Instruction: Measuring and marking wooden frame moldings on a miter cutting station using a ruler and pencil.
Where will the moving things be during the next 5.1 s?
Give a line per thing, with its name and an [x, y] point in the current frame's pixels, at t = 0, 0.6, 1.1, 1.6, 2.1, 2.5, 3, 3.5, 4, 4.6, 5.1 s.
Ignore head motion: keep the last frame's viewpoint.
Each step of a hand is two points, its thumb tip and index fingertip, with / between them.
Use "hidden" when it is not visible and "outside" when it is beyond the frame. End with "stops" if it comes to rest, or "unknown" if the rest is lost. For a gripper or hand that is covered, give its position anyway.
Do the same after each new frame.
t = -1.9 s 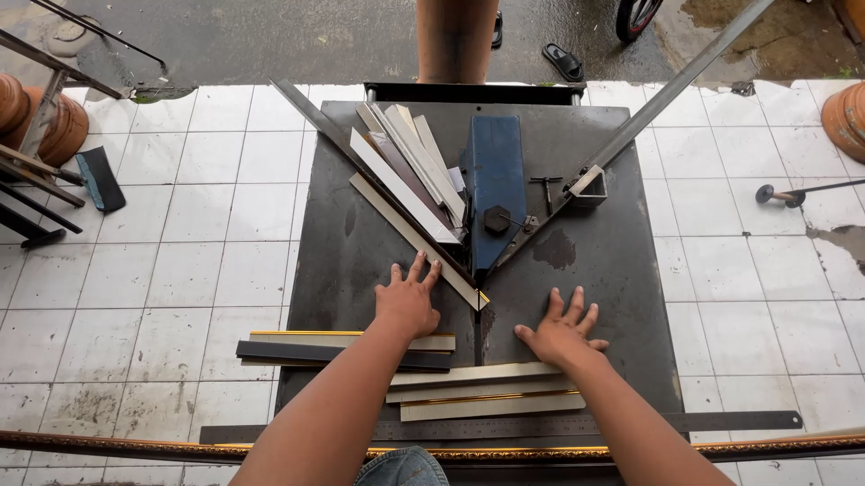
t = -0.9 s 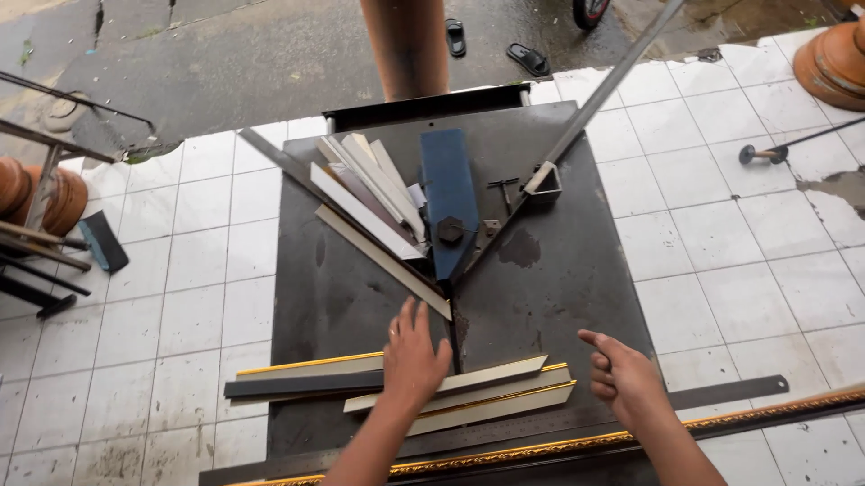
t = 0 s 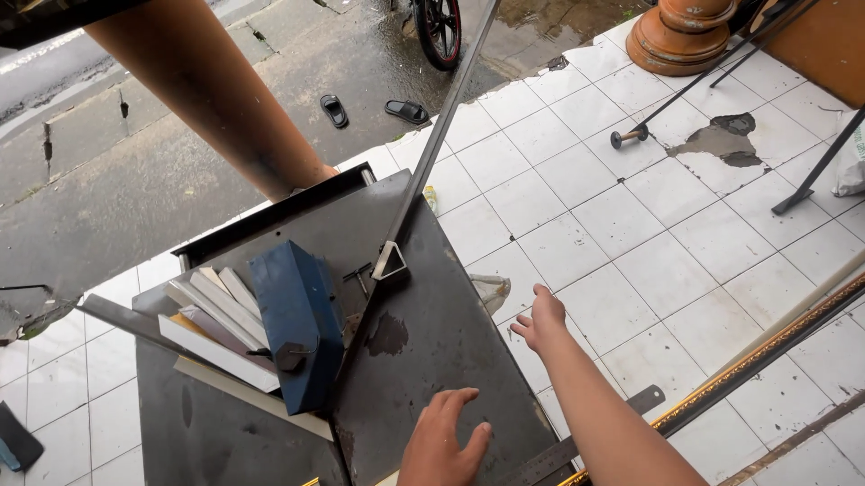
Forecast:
black and gold molding strip with pale back: [253, 398] [253, 398] [253, 398] [252, 401] [233, 456] outside outside outside outside outside outside
long steel ruler: [527, 472] [527, 472] [527, 472] [527, 472] [527, 472] [527, 472] [527, 472] [483, 431] [483, 429] [479, 431] [440, 401]
left hand: [488, 420]/[480, 391] [446, 408]/[418, 460] outside [271, 467]/[274, 413] [260, 465]/[265, 456] outside outside outside outside outside outside
right hand: [539, 290]/[544, 297] [538, 307]/[517, 329] [363, 425]/[349, 427] outside outside outside outside outside outside outside outside

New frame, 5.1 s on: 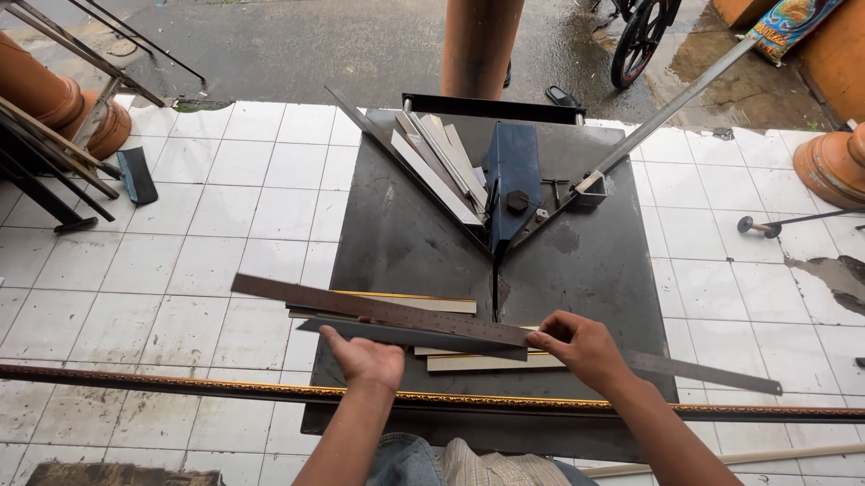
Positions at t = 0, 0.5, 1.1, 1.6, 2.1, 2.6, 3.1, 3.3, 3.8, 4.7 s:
black and gold molding strip with pale back: [412, 339] [397, 313] [392, 302] [401, 297] [421, 262] [439, 262] [437, 260] [433, 259] [433, 265] [436, 266]
long steel ruler: [503, 335] [507, 329] [496, 329] [501, 325] [526, 307] [549, 317] stops
black pencil: hidden hidden hidden [488, 168] [534, 297] [554, 304] [550, 302] [550, 302] [551, 308] [552, 310]
left hand: [331, 338]/[363, 330] [316, 292]/[357, 291] [314, 294]/[360, 289] [319, 283]/[364, 277] [362, 246]/[405, 245] [382, 245]/[403, 236] [355, 231]/[399, 235] [356, 234]/[398, 237] [358, 242]/[398, 242] [360, 243]/[400, 245]
right hand: [532, 333]/[540, 337] [552, 329]/[556, 339] [504, 198]/[514, 181] [491, 156]/[491, 163] [515, 289]/[508, 304] [526, 309]/[538, 322] [521, 309]/[537, 322] [522, 310]/[536, 323] [525, 314]/[533, 329] [528, 316]/[531, 331]

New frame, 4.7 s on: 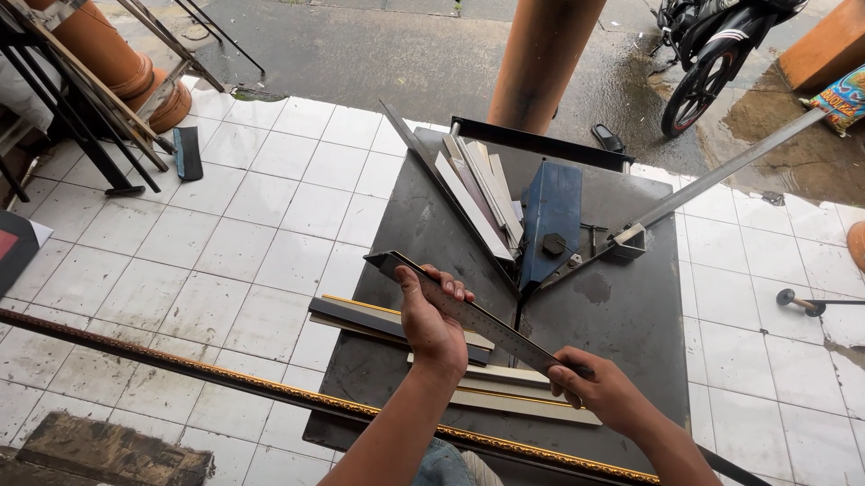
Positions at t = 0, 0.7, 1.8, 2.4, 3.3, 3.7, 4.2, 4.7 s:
long steel ruler: [576, 375] [574, 374] [621, 392] [626, 389] [618, 388] [619, 388] [615, 384] [614, 381]
black pencil: [576, 367] [576, 367] [602, 312] [624, 322] [597, 308] [602, 312] [599, 310] [595, 309]
left hand: [396, 269]/[434, 277] [392, 269]/[433, 277] [366, 274]/[399, 278] [364, 272]/[397, 275] stops
right hand: [550, 368]/[551, 384] [548, 367]/[552, 382] [591, 315]/[581, 297] [591, 311]/[592, 321] [563, 328]/[560, 320] [567, 331]/[567, 325] [561, 328]/[563, 325] [558, 327]/[560, 324]

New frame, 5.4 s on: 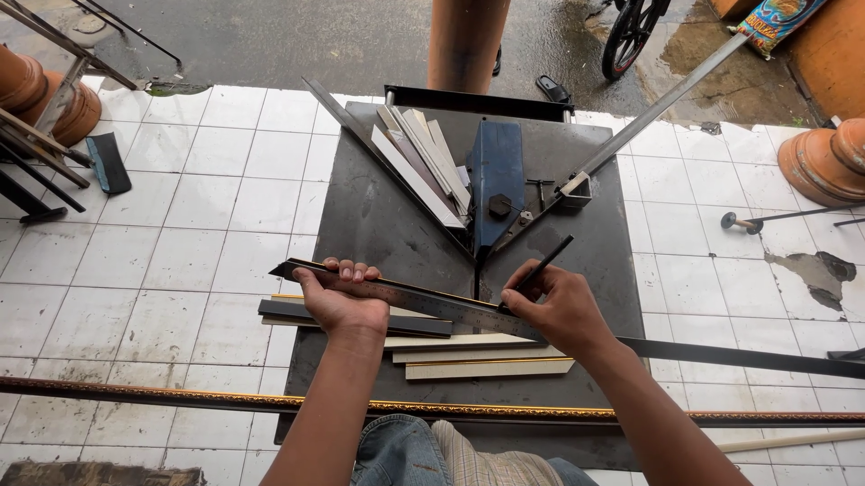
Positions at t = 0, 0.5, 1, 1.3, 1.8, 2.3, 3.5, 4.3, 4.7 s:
black and gold molding strip with pale back: [399, 286] [400, 290] [389, 284] [329, 271] [386, 296] [397, 322] [395, 317] [539, 279] [560, 311]
long steel ruler: [568, 336] [569, 333] [543, 311] [576, 325] [533, 364] [528, 385] [536, 393] stops
black pencil: [537, 271] [556, 261] [567, 318] [595, 329] [535, 370] [511, 385] hidden hidden hidden
left hand: [297, 273]/[330, 269] [299, 277]/[329, 273] [280, 286]/[316, 277] [238, 292]/[263, 277] [281, 288]/[325, 289] [294, 317]/[336, 316] [289, 310]/[336, 309] [465, 288]/[458, 258] [391, 333]/[410, 307]
right hand: [504, 293]/[505, 291] [525, 278]/[518, 275] [539, 308]/[542, 304] [560, 324]/[575, 321] [510, 365]/[519, 360] [501, 373]/[485, 369] [525, 378]/[532, 381] [522, 284]/[522, 278] [554, 305]/[549, 310]

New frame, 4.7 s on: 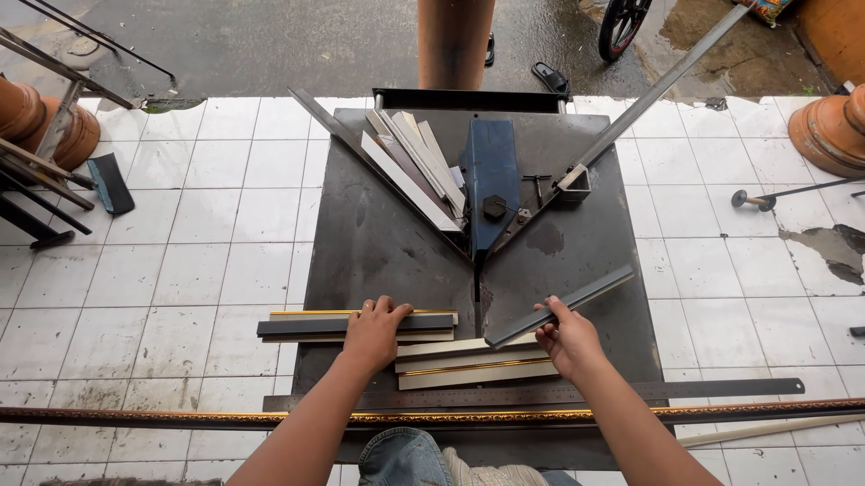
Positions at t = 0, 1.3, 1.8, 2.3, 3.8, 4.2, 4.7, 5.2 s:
black and gold molding strip with pale back: [561, 306] [528, 273] [521, 270] stops
left hand: [389, 339]/[407, 312] [464, 317]/[463, 318] [428, 244]/[403, 228] [429, 232]/[395, 230] [579, 236]/[568, 199] [582, 232]/[566, 195] [580, 237]/[566, 202] [584, 237]/[566, 202]
right hand: [552, 302]/[548, 306] [519, 266]/[524, 281] [560, 198]/[569, 208] [546, 178]/[558, 171] [562, 167]/[575, 163] [547, 178]/[559, 163] [547, 180]/[564, 172] [566, 164]/[564, 163]

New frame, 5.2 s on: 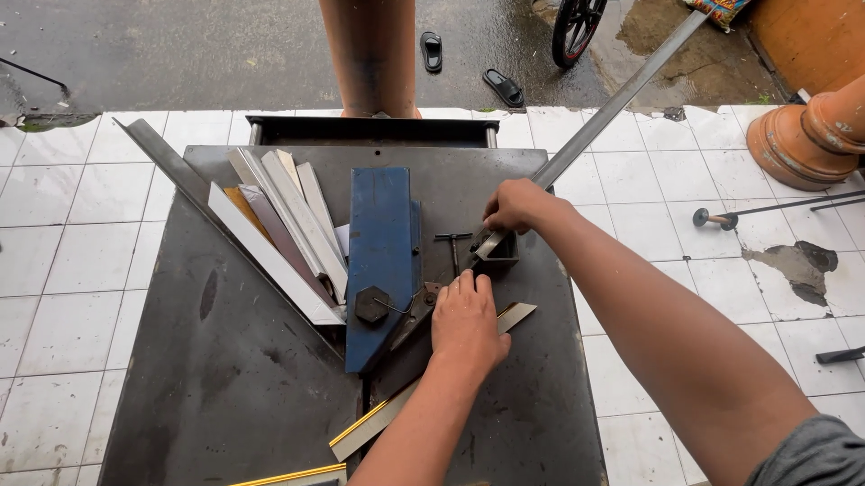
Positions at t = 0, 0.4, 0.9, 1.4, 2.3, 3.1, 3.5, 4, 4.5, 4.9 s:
black and gold molding strip with pale back: [424, 383] [424, 383] [424, 383] [424, 383] [424, 383] [424, 383] [423, 386] [433, 384] [431, 381] [416, 353]
metal stop block clamp: [496, 246] [492, 248] [491, 248] [499, 242] [504, 239] [512, 221] [509, 231] stops
left hand: [503, 340]/[480, 289] [499, 342]/[479, 288] [496, 344]/[478, 287] [499, 345]/[478, 289] [496, 354]/[479, 294] [499, 352]/[478, 292] [465, 424]/[460, 393] outside outside/[286, 475] [299, 443]/[273, 366]
right hand: [487, 225]/[486, 222] [467, 252]/[473, 226] [467, 253]/[483, 247] [488, 220]/[500, 219] [489, 211]/[501, 219] [476, 227]/[511, 195] [482, 329]/[486, 329] [383, 400]/[401, 399] [394, 406]/[402, 400] [385, 375]/[406, 350]

